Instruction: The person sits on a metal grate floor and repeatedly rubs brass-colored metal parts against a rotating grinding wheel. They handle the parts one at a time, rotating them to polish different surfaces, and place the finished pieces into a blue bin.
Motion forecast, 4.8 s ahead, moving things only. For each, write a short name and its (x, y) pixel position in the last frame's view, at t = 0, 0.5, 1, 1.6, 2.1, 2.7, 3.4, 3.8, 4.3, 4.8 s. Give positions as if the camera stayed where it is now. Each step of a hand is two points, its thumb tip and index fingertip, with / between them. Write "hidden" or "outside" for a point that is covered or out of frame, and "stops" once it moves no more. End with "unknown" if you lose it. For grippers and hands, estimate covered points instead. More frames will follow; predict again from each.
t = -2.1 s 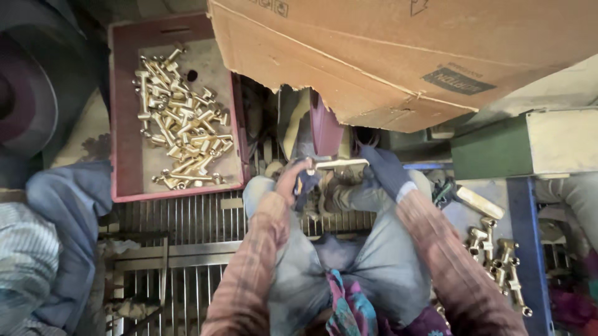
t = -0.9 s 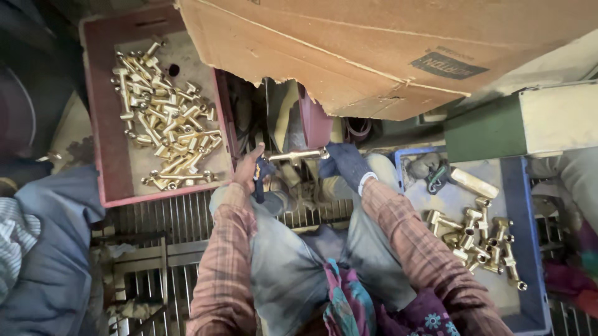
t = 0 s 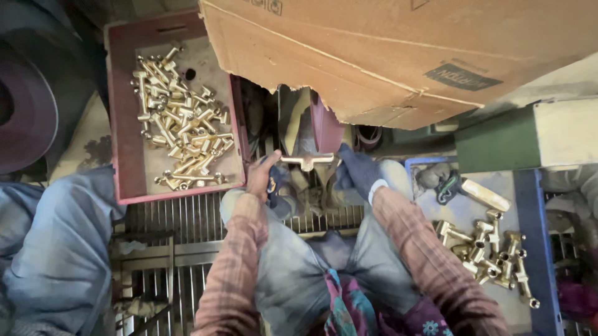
brass T-shaped pipe fitting: (306, 161) hidden hidden hidden hidden (204, 68) stops
brass T-shaped pipe fitting: hidden hidden hidden hidden (456, 311) (474, 224) (345, 176) (339, 158) stops
left hand: (279, 154)/(280, 157) (240, 139)/(219, 132) (278, 195)/(266, 195) (273, 198)/(262, 201) (269, 201)/(259, 204) (285, 191)/(278, 183) (303, 162)/(308, 162) (300, 147)/(305, 147) (306, 148)/(310, 152) (306, 148)/(317, 156)
right hand: (339, 151)/(336, 173) (475, 196)/(466, 192) (466, 228)/(472, 217) (443, 306)/(455, 317) (456, 321)/(474, 319) (475, 255)/(492, 239) (367, 176)/(371, 165) (359, 153)/(365, 144) (357, 143)/(363, 154) (358, 137)/(363, 156)

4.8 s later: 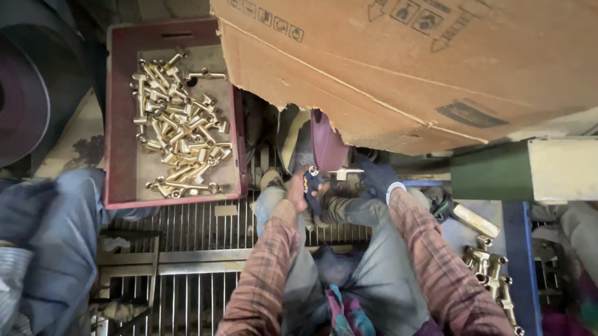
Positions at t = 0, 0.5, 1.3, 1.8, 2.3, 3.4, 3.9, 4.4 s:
brass T-shaped pipe fitting: (341, 173) (349, 178) (340, 184) (315, 176) (309, 170) (333, 197) (342, 177) (342, 168)
left hand: (306, 163)/(316, 171) (306, 164)/(307, 167) (307, 187)/(303, 177) (277, 169)/(277, 165) (273, 158)/(279, 159) (284, 186)/(296, 189) (301, 161)/(305, 168) (303, 158)/(308, 163)
right hand: (358, 156)/(362, 175) (370, 182)/(376, 166) (375, 184)/(365, 180) (347, 179)/(349, 160) (343, 168)/(339, 162) (357, 197)/(356, 191) (365, 181)/(369, 167) (362, 162)/(361, 163)

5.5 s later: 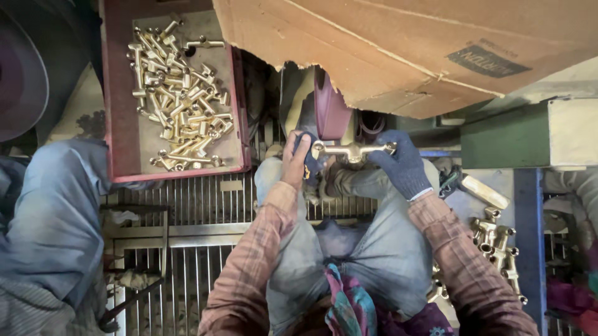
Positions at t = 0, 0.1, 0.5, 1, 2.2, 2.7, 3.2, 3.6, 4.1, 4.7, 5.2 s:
brass T-shaped pipe fitting: (353, 150) (351, 147) (348, 133) (341, 154) (311, 138) (311, 135) (348, 207) (346, 193) (348, 146) (345, 135) (344, 146)
left hand: (306, 138)/(308, 141) (305, 132)/(308, 137) (305, 124)/(314, 134) (297, 149)/(300, 150) (272, 125)/(282, 129) (278, 131)/(285, 133) (299, 199)/(301, 192) (291, 167)/(297, 166) (306, 132)/(310, 139) (305, 129)/(310, 130) (310, 141)/(315, 147)
right hand: (373, 156)/(383, 140) (371, 150)/(382, 135) (367, 125)/(369, 135) (373, 161)/(367, 146) (343, 132)/(339, 130) (345, 130)/(342, 138) (335, 208)/(334, 193) (356, 223)/(354, 202) (373, 147)/(375, 129) (363, 126)/(361, 128) (365, 137)/(368, 148)

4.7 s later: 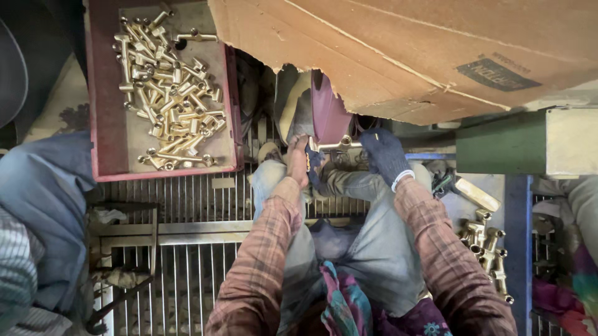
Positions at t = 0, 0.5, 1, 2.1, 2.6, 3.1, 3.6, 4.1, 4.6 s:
brass T-shaped pipe fitting: (345, 144) (343, 154) (347, 151) (339, 183) (328, 177) (311, 149) (307, 144) (306, 154) hidden
left hand: (303, 135)/(308, 136) (307, 147)/(313, 154) (305, 141)/(308, 145) (299, 172)/(301, 171) (294, 181)/(289, 166) (280, 150)/(278, 140) (278, 136)/(281, 134) (273, 145)/(275, 148) (233, 133)/(213, 125)
right hand: (365, 137)/(361, 138) (366, 148)/(367, 158) (373, 157)/(374, 142) (370, 191)/(377, 159) (371, 188)/(361, 168) (350, 150)/(344, 137) (347, 137)/(341, 146) (344, 152)/(338, 169) (460, 224)/(446, 219)

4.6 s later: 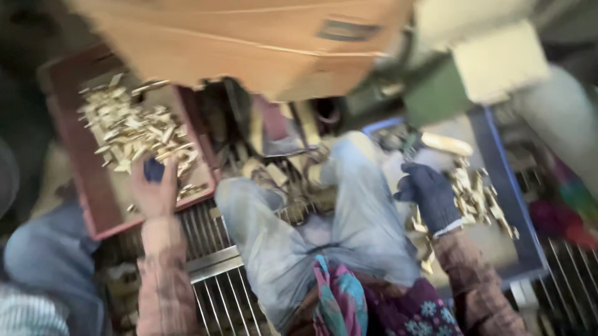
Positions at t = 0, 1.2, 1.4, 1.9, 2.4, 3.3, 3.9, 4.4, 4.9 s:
brass T-shaped pipe fitting: hidden (475, 243) (448, 199) (302, 171) (293, 148) (294, 145) (289, 145) (288, 143) (298, 151)
left hand: (175, 157)/(155, 156) (249, 200)/(237, 198) (260, 190)/(252, 185) (257, 167)/(263, 165) (249, 148)/(257, 148) (254, 145)/(261, 148) (256, 145)/(262, 147) (259, 146)/(267, 149) (263, 158)/(272, 161)
right hand: (411, 176)/(400, 176) (488, 240)/(491, 241) (481, 205)/(468, 206) (325, 170)/(323, 159) (313, 146)/(313, 133) (307, 138)/(309, 128) (304, 131)/(307, 134) (303, 129)/(309, 138) (316, 138)/(321, 145)

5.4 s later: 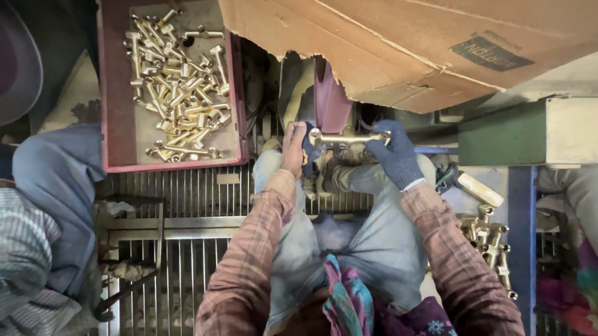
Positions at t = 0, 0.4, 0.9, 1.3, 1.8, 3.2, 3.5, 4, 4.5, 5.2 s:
brass T-shaped pipe fitting: (349, 139) (341, 134) (343, 141) (317, 149) (314, 135) (316, 131) (312, 133) (315, 147) (316, 133) (337, 158)
left hand: (302, 125)/(306, 130) (305, 123)/(311, 128) (310, 140)/(310, 139) (280, 143)/(277, 137) (278, 123)/(279, 124) (280, 126)/(281, 133) (277, 127)/(276, 134) (277, 143)/(278, 138) (283, 124)/(288, 122) (283, 149)/(292, 151)
right hand: (370, 143)/(378, 127) (366, 129)/(367, 132) (370, 134)/(364, 141) (353, 152)/(353, 131) (344, 136)/(346, 122) (353, 119)/(346, 126) (350, 120)/(344, 130) (357, 151)/(353, 133) (351, 126)/(345, 127) (359, 161)/(360, 152)

